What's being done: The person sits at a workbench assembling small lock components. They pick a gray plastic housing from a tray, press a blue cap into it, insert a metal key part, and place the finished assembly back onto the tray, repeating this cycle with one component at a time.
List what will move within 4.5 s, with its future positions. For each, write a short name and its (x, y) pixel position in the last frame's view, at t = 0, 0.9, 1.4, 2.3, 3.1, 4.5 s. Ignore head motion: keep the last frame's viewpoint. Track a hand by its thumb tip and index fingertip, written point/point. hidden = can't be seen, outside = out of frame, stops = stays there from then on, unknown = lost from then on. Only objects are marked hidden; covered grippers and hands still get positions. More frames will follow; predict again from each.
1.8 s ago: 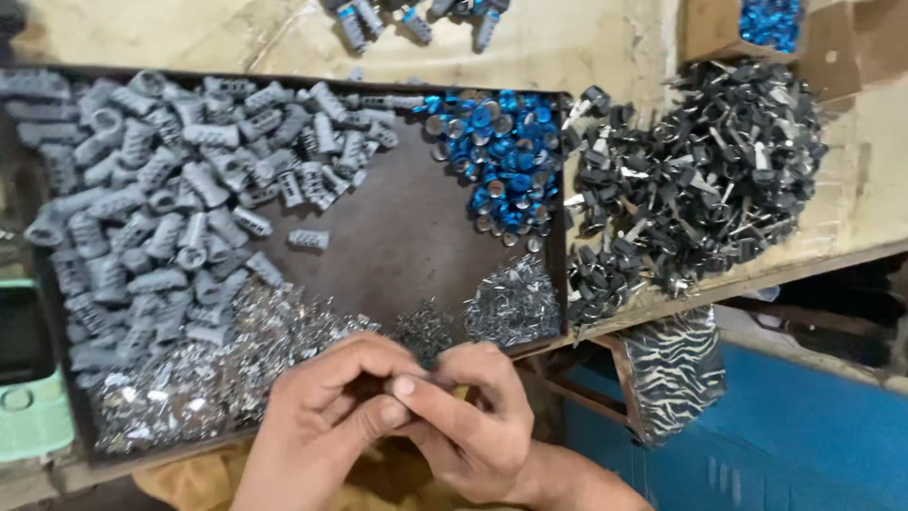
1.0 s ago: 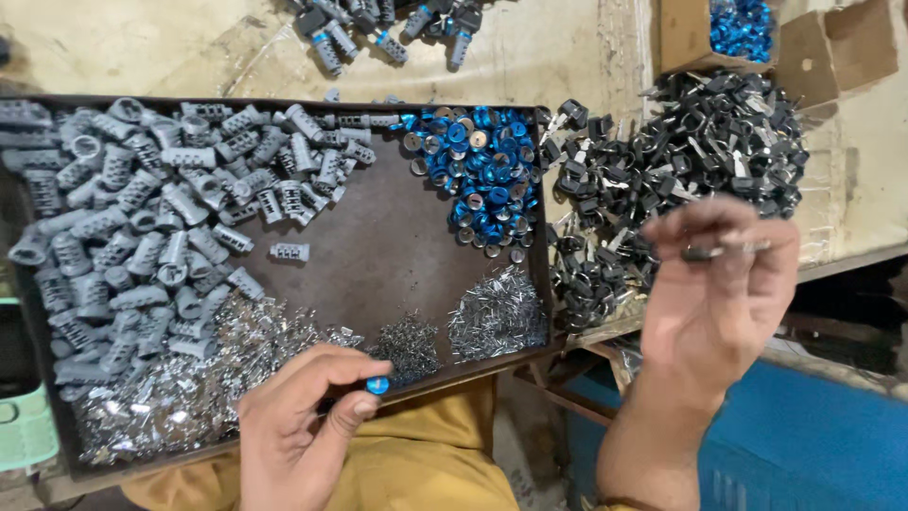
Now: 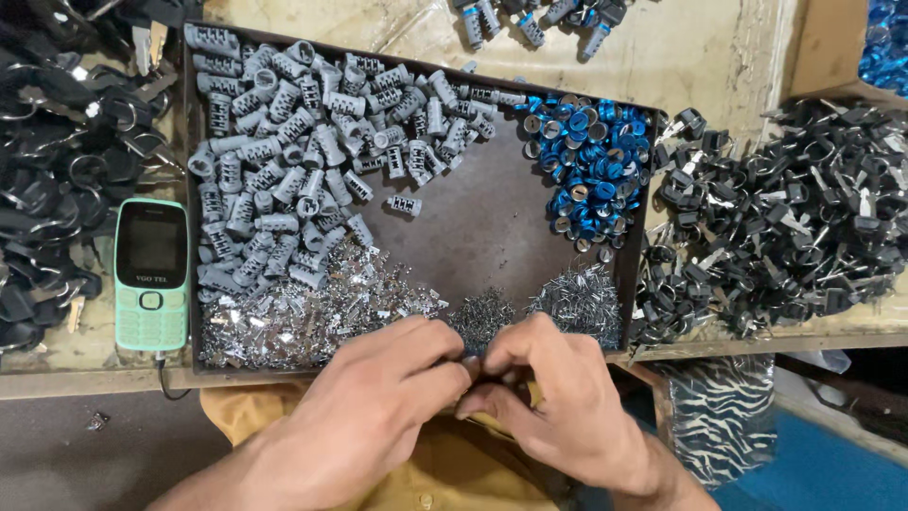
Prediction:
gray plastic lock housing: (470, 368) (426, 367) (453, 394) (430, 380) hidden hidden
blue lock cap: (455, 370) (434, 370) (461, 398) (450, 378) hidden hidden
black-headed key: (490, 375) (467, 361) (504, 353) (465, 373) hidden hidden
left hand: (433, 411)/(462, 389) (422, 353)/(443, 360) (442, 385)/(461, 398) (449, 391)/(446, 359) (370, 363)/(366, 355) (393, 371)/(392, 362)
right hand: (465, 397)/(499, 362) (454, 401)/(457, 347) (425, 442)/(477, 380) (450, 395)/(445, 325) (435, 289)/(428, 272) (454, 277)/(451, 266)

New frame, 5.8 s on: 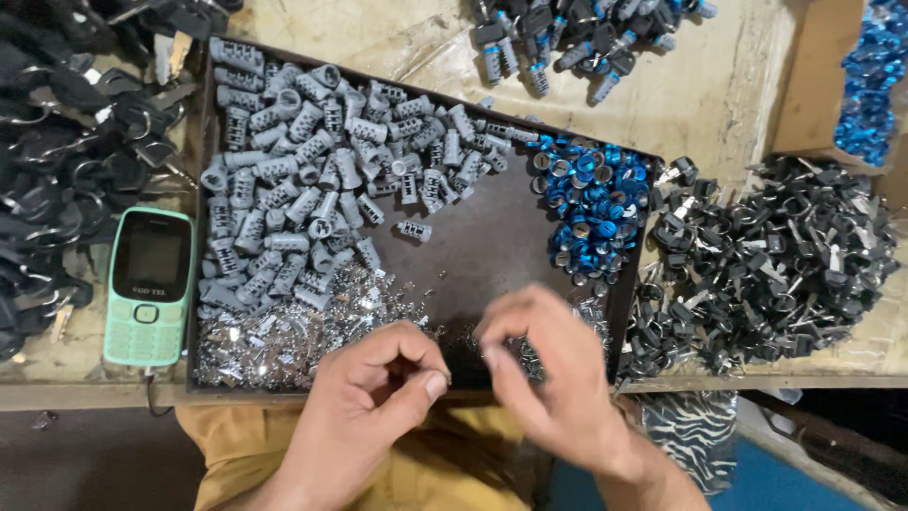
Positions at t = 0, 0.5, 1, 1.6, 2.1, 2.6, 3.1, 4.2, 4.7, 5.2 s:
gray plastic lock housing: (413, 230) (413, 230) (413, 230) (413, 230) (413, 230) (413, 230) (413, 230) (441, 290) (461, 385) (455, 406)
left hand: (437, 384)/(431, 387) (455, 400)/(447, 409) (450, 397)/(446, 400) (439, 404)/(436, 405) (491, 395)/(487, 402) (483, 391)/(482, 399) (476, 394)/(467, 399) (410, 362)/(399, 370) (437, 387)/(424, 394) (450, 400)/(423, 395)
right hand: (497, 353)/(496, 342) (486, 405)/(482, 395) (564, 354)/(575, 320) (622, 346)/(618, 346) (569, 383)/(576, 379) (498, 401)/(516, 395) (493, 402)/(505, 393) (444, 304)/(430, 268) (471, 387)/(463, 363) (469, 404)/(462, 383)

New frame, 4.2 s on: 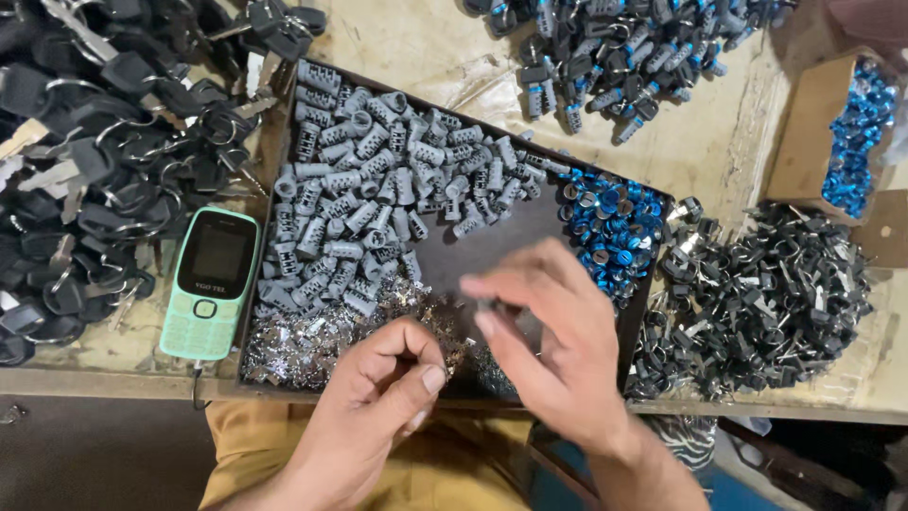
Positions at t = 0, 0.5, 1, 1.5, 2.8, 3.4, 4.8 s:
gray plastic lock housing: (485, 305) (487, 396) (484, 415) (467, 395) (464, 417) (463, 412) hidden
left hand: (443, 371)/(431, 378) (467, 396)/(453, 403) (476, 410)/(452, 404) (455, 406)/(458, 398) (469, 423)/(463, 353) (464, 416)/(468, 404) (424, 398)/(403, 357)
right hand: (484, 318)/(477, 284) (493, 399)/(491, 375) (495, 415)/(493, 394) (463, 423)/(483, 377) (474, 466)/(479, 405) (649, 324)/(661, 293) (560, 315)/(577, 276)

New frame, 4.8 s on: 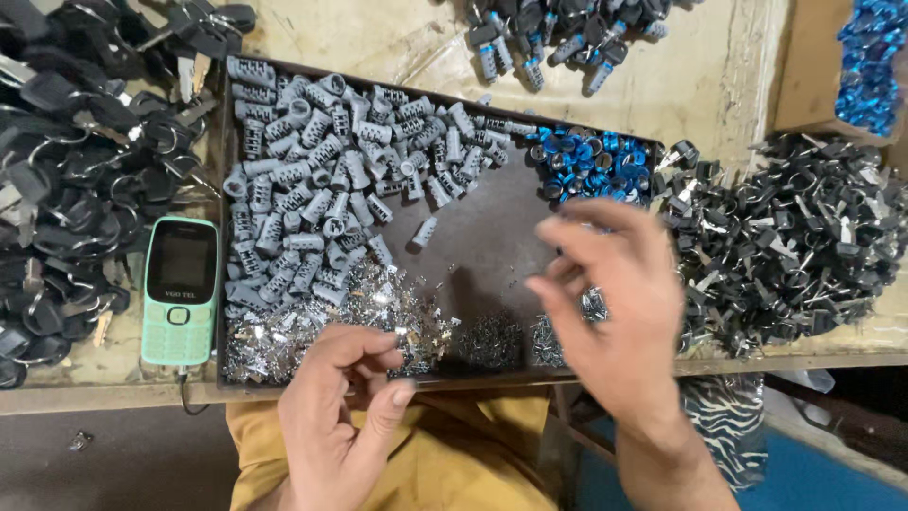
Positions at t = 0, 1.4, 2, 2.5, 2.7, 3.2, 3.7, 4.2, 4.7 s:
left hand: (409, 378)/(384, 339) (425, 375)/(418, 382) (474, 366)/(464, 375) (489, 377)/(479, 383) (487, 384)/(471, 381) (454, 378)/(452, 376) (494, 387)/(490, 396) (489, 383)/(488, 387) (489, 382)/(481, 389)
right hand: (541, 279)/(549, 234) (532, 296)/(522, 277) (505, 372)/(500, 363) (511, 383)/(513, 372) (500, 383)/(504, 371) (603, 350)/(606, 338) (536, 387)/(541, 382) (500, 388)/(516, 377) (492, 388)/(509, 373)

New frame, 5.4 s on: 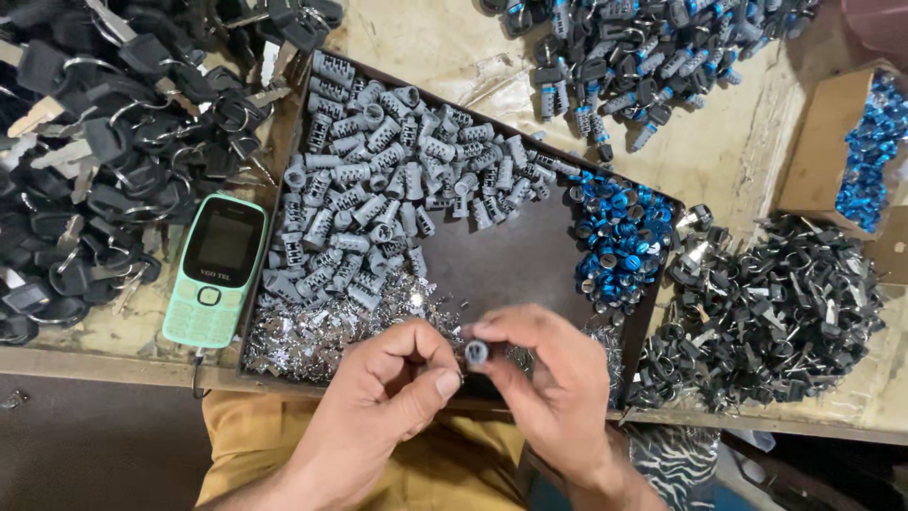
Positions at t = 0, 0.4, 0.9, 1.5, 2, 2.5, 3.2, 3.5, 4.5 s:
gray plastic lock housing: (477, 352) (487, 396) (477, 415) (470, 401) (482, 406) (495, 410) (477, 403) (494, 409) (492, 394)
left hand: (451, 377)/(441, 386) (469, 395)/(449, 401) (470, 415)/(443, 410) (463, 410)/(461, 403) (476, 415)/(472, 407) (492, 422)/(485, 415) (480, 413)/(477, 393) (503, 421)/(492, 396) (486, 393)/(493, 383)
right hand: (485, 355)/(483, 320) (491, 392)/(487, 370) (492, 415)/(484, 387) (455, 431)/(483, 382) (597, 334)/(606, 320) (500, 420)/(501, 395) (597, 363)/(625, 330) (654, 293)/(663, 273) (614, 401)/(655, 365)

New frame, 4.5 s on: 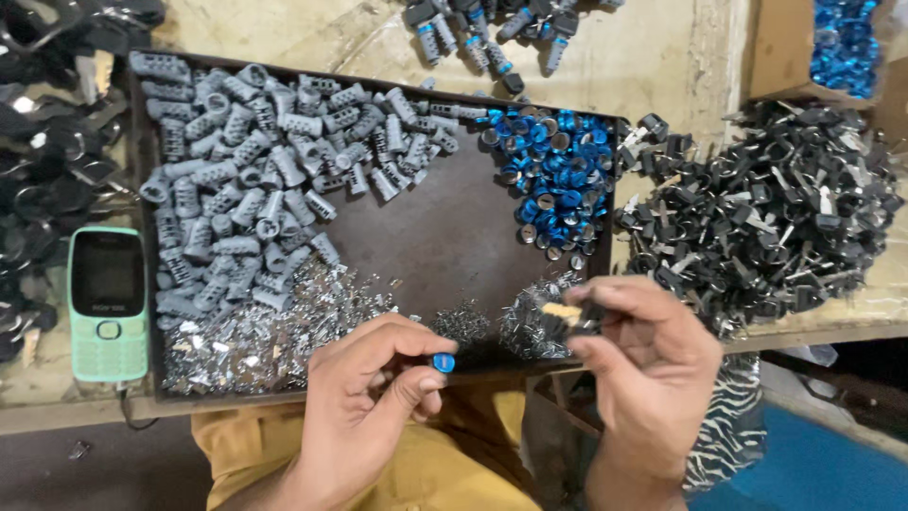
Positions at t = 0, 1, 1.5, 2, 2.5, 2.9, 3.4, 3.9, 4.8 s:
gray plastic lock housing: (437, 365) (435, 267) (412, 198) stops
blue lock cap: (444, 363) (456, 268) (429, 205) stops
black-headed key: (579, 312) (475, 272) (440, 213) stops
left hand: (436, 365)/(444, 353) (380, 348)/(362, 308) (347, 352)/(343, 340) (346, 351)/(342, 338) (385, 356)/(377, 338) (437, 412)/(430, 415) (421, 386)/(406, 388) (430, 390)/(416, 390) (448, 383)/(437, 391)
right hand: (576, 346)/(608, 298) (472, 295)/(484, 251) (418, 289)/(413, 272) (410, 292)/(410, 275) (441, 320)/(442, 308) (442, 424)/(451, 406) (503, 290)/(506, 271) (505, 280)/(513, 271) (473, 384)/(474, 374)

